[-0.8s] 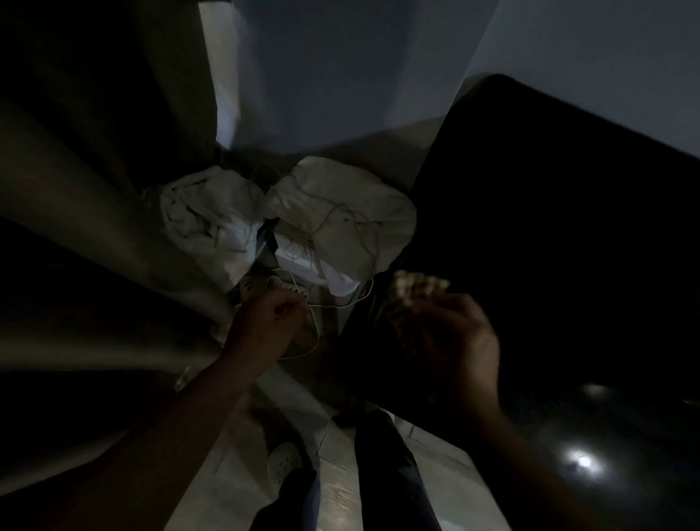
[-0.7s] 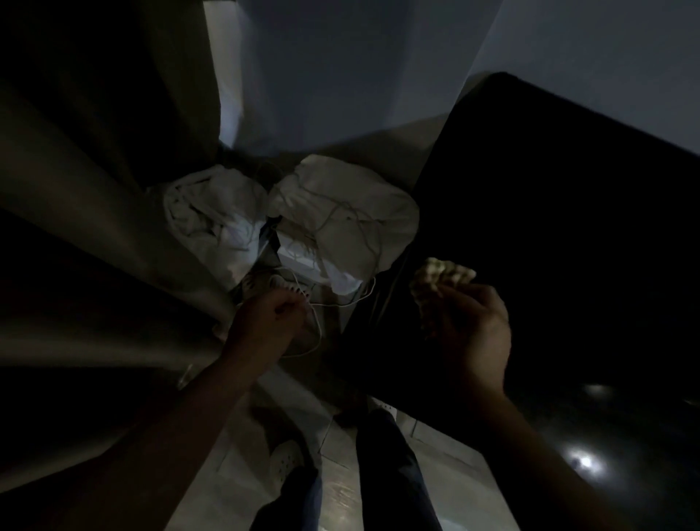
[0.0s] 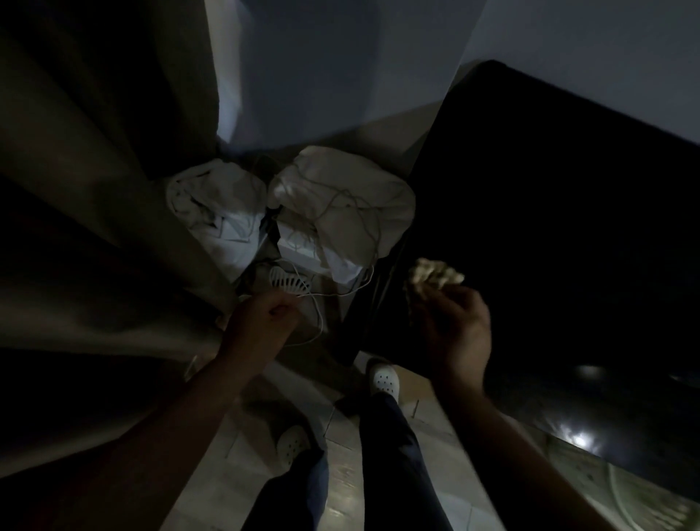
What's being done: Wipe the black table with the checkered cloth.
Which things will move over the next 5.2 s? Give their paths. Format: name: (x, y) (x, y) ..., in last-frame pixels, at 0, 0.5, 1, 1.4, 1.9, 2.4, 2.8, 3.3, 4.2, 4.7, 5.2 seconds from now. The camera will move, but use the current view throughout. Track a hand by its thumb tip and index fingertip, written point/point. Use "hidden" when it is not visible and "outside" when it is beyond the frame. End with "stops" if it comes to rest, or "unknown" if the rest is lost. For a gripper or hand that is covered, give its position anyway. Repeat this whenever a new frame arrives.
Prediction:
yellow-green checkered cloth: (431, 282) (467, 306) (395, 321) (525, 304) outside hidden hidden hidden hidden hidden hidden
left hand: (300, 309)/(303, 306) (308, 317)/(302, 320) (256, 337)/(259, 340) (241, 275)/(247, 273) (528, 114)/(521, 101) outside outside unknown
right hand: (418, 308)/(427, 288) (458, 334)/(466, 315) (400, 332)/(401, 323) (542, 313)/(538, 297) outside unknown

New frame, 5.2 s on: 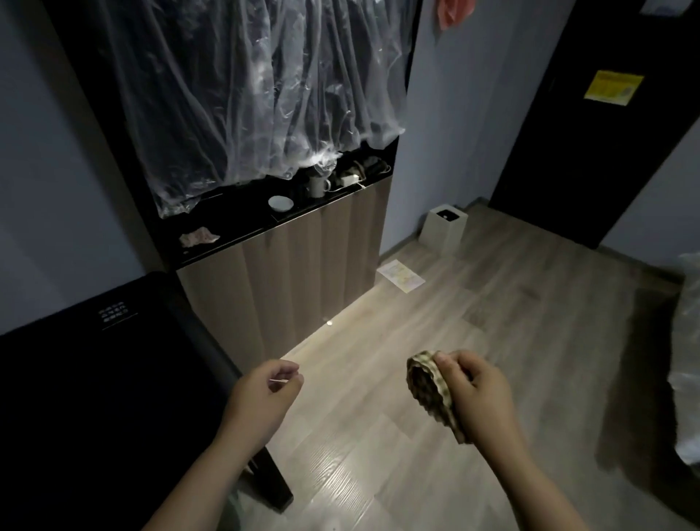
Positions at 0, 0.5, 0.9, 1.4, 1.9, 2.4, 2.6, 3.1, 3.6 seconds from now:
yellow-green checkered cloth: (432, 391) (395, 265) (374, 220) (326, 204) (286, 198) (278, 205) (270, 210) (240, 221) (237, 219)
left hand: (300, 377)/(303, 370) (316, 276)/(316, 271) (314, 247)/(311, 244) (288, 234)/(283, 230) (281, 206)/(276, 216) (256, 204)/(259, 202) (248, 225)/(249, 221) (247, 260)/(245, 255) (248, 261)/(246, 257)
right hand: (439, 354)/(440, 381) (404, 247)/(411, 263) (376, 196)/(384, 209) (311, 186)/(317, 199) (279, 172)/(289, 178) (272, 198)/(266, 201) (265, 203)/(265, 204) (246, 226)/(249, 222) (243, 235)/(244, 234)

